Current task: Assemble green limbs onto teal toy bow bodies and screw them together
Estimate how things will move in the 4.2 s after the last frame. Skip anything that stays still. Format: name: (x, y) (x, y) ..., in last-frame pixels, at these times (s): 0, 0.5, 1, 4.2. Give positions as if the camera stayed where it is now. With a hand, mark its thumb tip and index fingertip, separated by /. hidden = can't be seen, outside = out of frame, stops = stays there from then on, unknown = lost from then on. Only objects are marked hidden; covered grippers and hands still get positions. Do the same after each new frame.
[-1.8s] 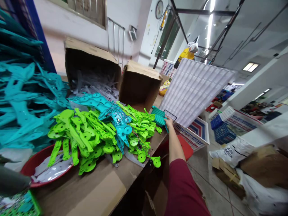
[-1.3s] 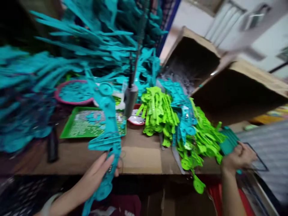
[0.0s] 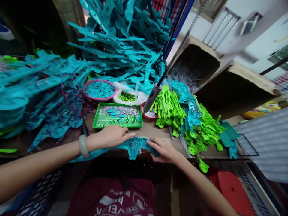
teal toy bow body: (133, 146) (137, 144) (131, 153) (134, 143)
left hand: (134, 135)/(129, 136) (134, 126)/(134, 123) (123, 118)/(125, 115) unknown
right hand: (152, 153)/(146, 140) (151, 157)/(145, 144) (150, 158)/(142, 151) (131, 118)/(127, 110)

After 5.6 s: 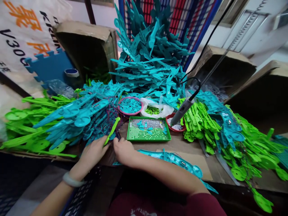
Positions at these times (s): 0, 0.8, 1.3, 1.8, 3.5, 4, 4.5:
green bow limb: (112, 131) (110, 130) (112, 143) (115, 164) hidden hidden (145, 158)
small black-handled hammer: hidden (144, 144) (197, 154) (184, 148) (193, 154) stops
right hand: (118, 150)/(116, 143) (166, 151)/(163, 147) (223, 159)/(224, 156) (190, 165)/(192, 164) (164, 177)/(155, 165) (153, 168)/(153, 167) (160, 168)/(161, 168)

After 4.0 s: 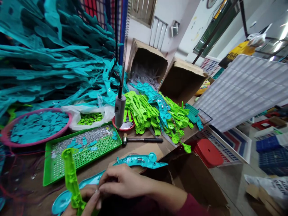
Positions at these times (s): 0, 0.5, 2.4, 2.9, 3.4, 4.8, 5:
green bow limb: hidden (85, 184) (98, 188) (101, 182) hidden (92, 178) (88, 176)
right hand: (98, 190)/(99, 187) (106, 184)/(109, 182) (102, 203)/(107, 198) (100, 192)/(108, 189) (106, 192)/(111, 193) (119, 158)/(113, 159) (111, 196)/(110, 183)

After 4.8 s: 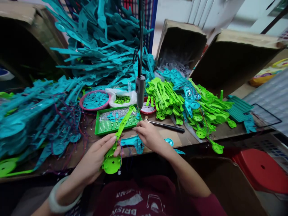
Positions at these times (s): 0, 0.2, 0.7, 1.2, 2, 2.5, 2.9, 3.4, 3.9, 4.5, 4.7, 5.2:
green bow limb: (118, 137) (116, 134) (113, 138) (127, 151) (133, 143) (136, 143) (136, 144) (135, 143) (135, 144) (138, 144) (139, 144) (102, 145)
left hand: (118, 137)/(122, 140) (116, 141)/(117, 138) (112, 147)/(111, 134) (130, 151)/(133, 139) (131, 149)/(135, 140) (134, 151)/(138, 144) (135, 151)/(138, 144) (134, 148)/(135, 157) (134, 149)/(134, 159) (137, 150)/(139, 158) (138, 151)/(139, 158) (106, 141)/(105, 145)
right hand: (138, 131)/(134, 131) (127, 150)/(127, 142) (126, 153)/(122, 153) (133, 138)/(132, 142) (135, 149)/(135, 140) (139, 144)/(139, 145) (140, 144)/(139, 148) (137, 144)/(138, 143) (139, 144)/(139, 145) (141, 146)/(140, 145) (140, 144)/(142, 141) (135, 139)/(134, 133)

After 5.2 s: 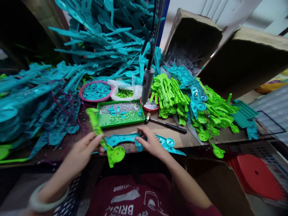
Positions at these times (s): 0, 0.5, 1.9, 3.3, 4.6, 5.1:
teal toy bow body: (136, 140) (137, 138) (155, 135) (157, 137) (160, 138) (160, 139)
green bow limb: (102, 139) (114, 137) (111, 141) (115, 141) (118, 140) (118, 139)
left hand: (106, 136)/(105, 140) (112, 135)/(113, 137) (112, 137)/(112, 141) (115, 144)/(120, 140) (114, 141)/(121, 141) (113, 143)/(122, 144)
right hand: (136, 136)/(135, 130) (135, 137)/(135, 122) (120, 138)/(119, 140) (121, 144)/(118, 146) (127, 147)/(123, 145) (130, 144)/(128, 144)

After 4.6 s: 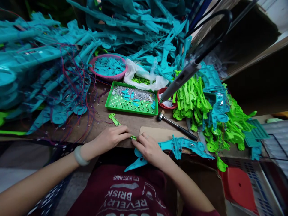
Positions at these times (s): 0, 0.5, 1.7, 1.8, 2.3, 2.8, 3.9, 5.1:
teal toy bow body: (175, 145) (174, 145) (175, 147) (175, 149) (172, 143) (171, 142) (174, 147) (167, 142)
green bow limb: (128, 134) (128, 134) (127, 135) (127, 135) (127, 132) (127, 132) (125, 130) (115, 130)
left hand: (124, 135)/(131, 136) (123, 137)/(131, 139) (135, 138)/(128, 140) (134, 138)/(128, 140) (133, 136)/(128, 138) (133, 135)/(129, 138) (131, 134)/(124, 135) (129, 152)/(130, 138)
right hand: (136, 145)/(132, 141) (140, 142)/(137, 140) (142, 142)/(140, 141) (140, 141)/(139, 143) (140, 141)/(137, 141) (140, 142)/(138, 142) (139, 140)/(135, 140) (144, 149)/(139, 142)

